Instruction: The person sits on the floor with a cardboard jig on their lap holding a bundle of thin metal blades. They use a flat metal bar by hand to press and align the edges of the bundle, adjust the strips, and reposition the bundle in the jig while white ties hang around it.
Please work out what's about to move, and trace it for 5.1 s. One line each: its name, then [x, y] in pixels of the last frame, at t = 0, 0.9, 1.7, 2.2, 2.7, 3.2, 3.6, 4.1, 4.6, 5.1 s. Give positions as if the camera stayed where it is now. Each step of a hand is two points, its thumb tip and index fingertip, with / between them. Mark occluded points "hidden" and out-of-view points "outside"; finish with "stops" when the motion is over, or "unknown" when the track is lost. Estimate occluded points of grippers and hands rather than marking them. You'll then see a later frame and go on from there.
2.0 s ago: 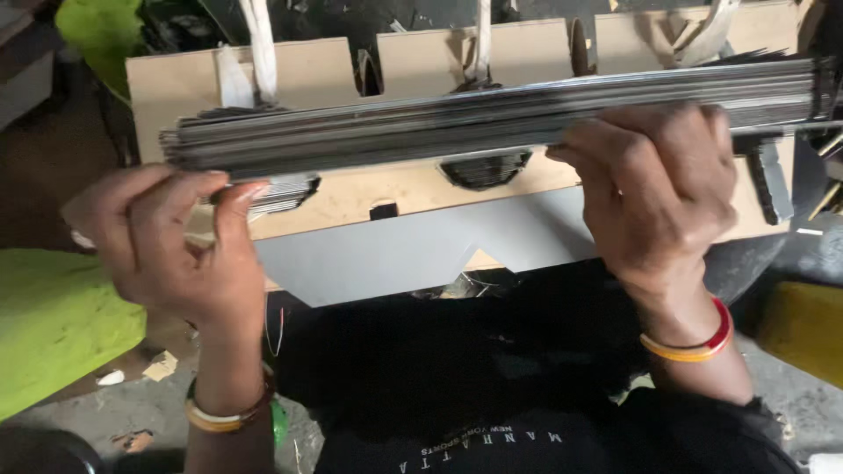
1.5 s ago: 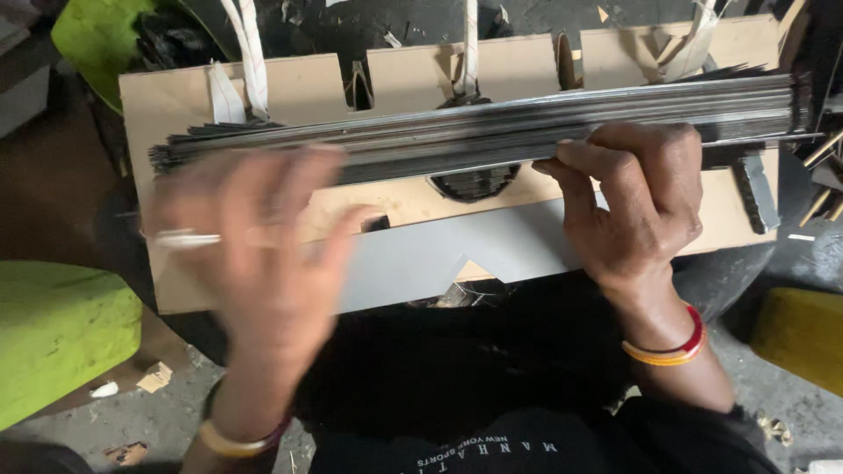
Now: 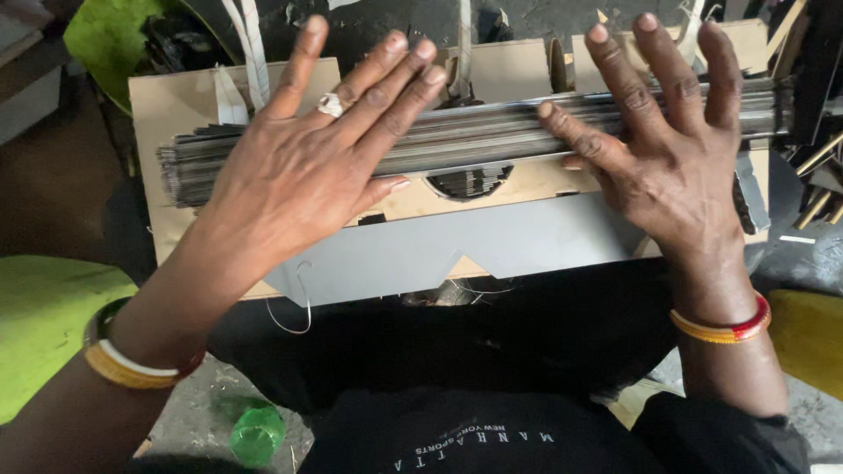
thin grey notched metal strip: [458, 240] [458, 240] [458, 234] [462, 270] [513, 228] [545, 186] [491, 171] [473, 178] stops
left hand: [400, 189]/[434, 77] [480, 250]/[513, 175] [445, 272]/[426, 192] [413, 282]/[415, 240] [398, 242]/[413, 220] [450, 210]/[477, 174] [446, 162]/[471, 135] [441, 175]/[434, 186] [430, 176]/[433, 185] [436, 171]/[439, 189]
right hand: [562, 155]/[534, 105] [542, 209]/[567, 158] [497, 273]/[510, 196] [503, 269]/[509, 235] [758, 174]/[733, 177] [802, 159]/[786, 145] [782, 149]/[767, 135] [778, 149]/[768, 128] [772, 148]/[764, 131] [775, 147]/[763, 134]

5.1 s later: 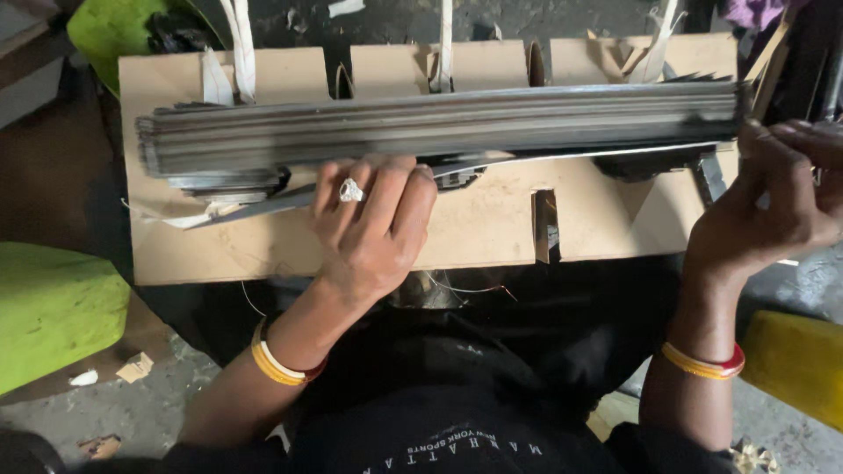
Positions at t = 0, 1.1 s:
left hand: [413, 160]/[415, 176] [416, 182]/[400, 77]
right hand: [756, 158]/[744, 143] [591, 164]/[507, 154]

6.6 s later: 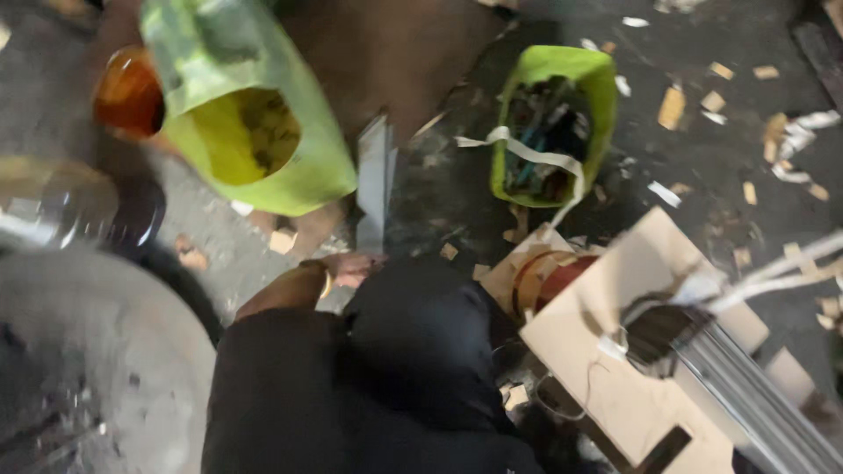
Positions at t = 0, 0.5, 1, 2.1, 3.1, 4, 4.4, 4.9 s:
small stack of notched metal strips: hidden hidden hidden [787, 346] outside outside outside outside
left hand: [383, 295]/[397, 284] [392, 344]/[419, 318] [450, 341]/[483, 297] [809, 332]/outside outside outside/[647, 435] [568, 458]/[635, 422] outside/[689, 467]

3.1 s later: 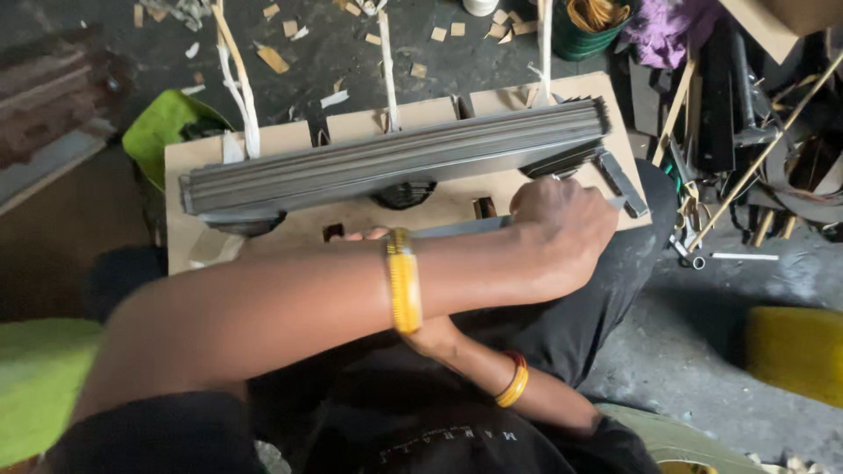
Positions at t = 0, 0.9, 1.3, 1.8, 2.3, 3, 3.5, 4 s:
small stack of notched metal strips: [454, 230] [419, 262] [419, 259] [416, 249] [429, 239] [418, 247] stops
thin grey notched metal strip: hidden hidden hidden hidden [433, 235] [372, 191] [364, 186] [363, 183]
left hand: [559, 243]/[564, 235] [366, 313]/[348, 242] [360, 313]/[353, 243] [417, 292]/[392, 226] [418, 284]/[396, 227] [194, 224]/[184, 221] [180, 216]/[169, 219] [175, 219]/[166, 221]
right hand: [345, 275]/[342, 208] [395, 307]/[386, 288] [460, 302]/[455, 290] [458, 271]/[451, 216] [457, 258]/[469, 213] [446, 213]/[445, 198] [435, 204]/[430, 185] [421, 199]/[413, 181]

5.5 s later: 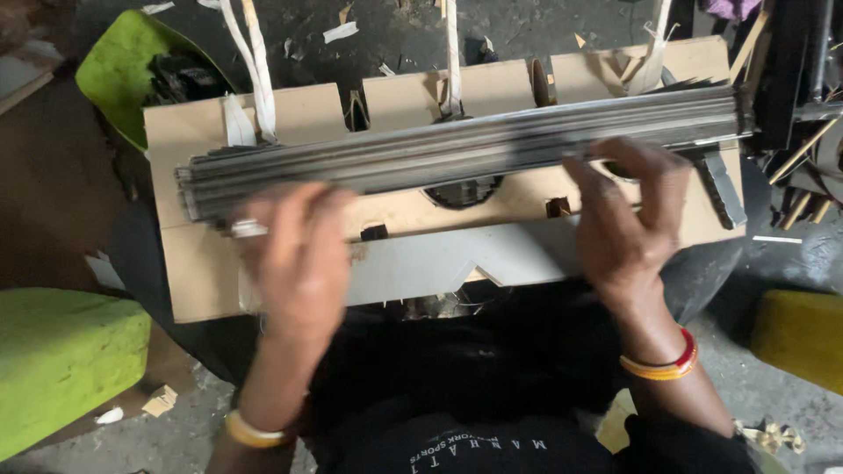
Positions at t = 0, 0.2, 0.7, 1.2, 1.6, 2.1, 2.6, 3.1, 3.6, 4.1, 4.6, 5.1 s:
thin grey notched metal strip: hidden hidden hidden hidden hidden hidden hidden [475, 246] [499, 203] [495, 193] [494, 202] [469, 184]
left hand: [337, 199]/[342, 185] [306, 214]/[296, 213] [321, 210]/[324, 218] [329, 198]/[335, 195] [468, 282]/[438, 213] [466, 278]/[433, 225] [461, 285]/[433, 223] [419, 285]/[421, 253] [446, 222]/[467, 192] [472, 202]/[493, 175] [481, 200]/[524, 171] [444, 183]/[435, 190]
right hand: [576, 167]/[568, 159] [592, 173]/[584, 170] [605, 169]/[595, 179] [616, 156]/[600, 162] [501, 278]/[506, 210] [501, 278]/[504, 219] [496, 288]/[500, 222] [565, 248]/[553, 218] [752, 144]/[734, 148] [771, 134]/[757, 144] [776, 145]/[765, 142] [713, 168]/[711, 173]

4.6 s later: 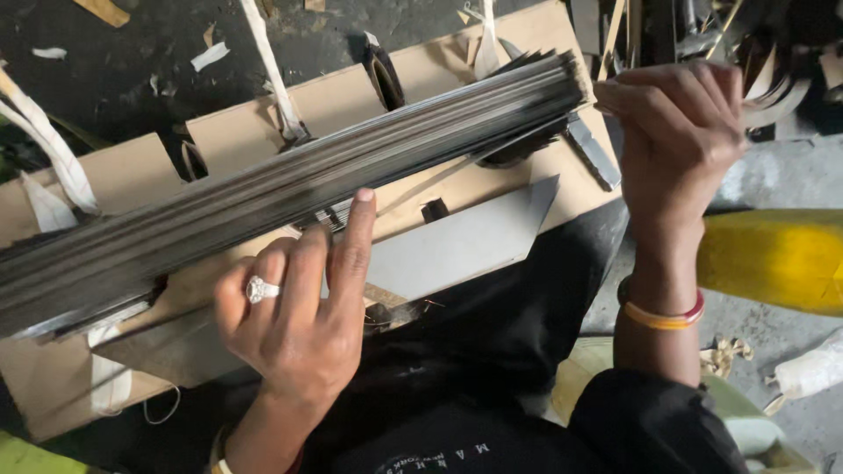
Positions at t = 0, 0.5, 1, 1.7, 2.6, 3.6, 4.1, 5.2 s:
thin grey notched metal strip: [356, 220] [338, 202] [330, 197] [332, 196] [323, 195] hidden hidden hidden
thin grey notched metal strip: hidden hidden hidden hidden hidden [374, 247] [327, 256] [272, 220]
left hand: [332, 225]/[361, 187] [293, 214]/[279, 225] [251, 238]/[248, 223] [183, 277]/[182, 260] [212, 265]/[186, 250] [363, 283]/[336, 259] [67, 317]/[41, 330] outside
right hand: [623, 102]/[611, 101] [582, 131]/[580, 138] [558, 123]/[554, 132] [540, 140]/[526, 145] [528, 136]/[516, 140] [419, 258]/[443, 216] [429, 239]/[424, 231] [361, 206]/[373, 194]

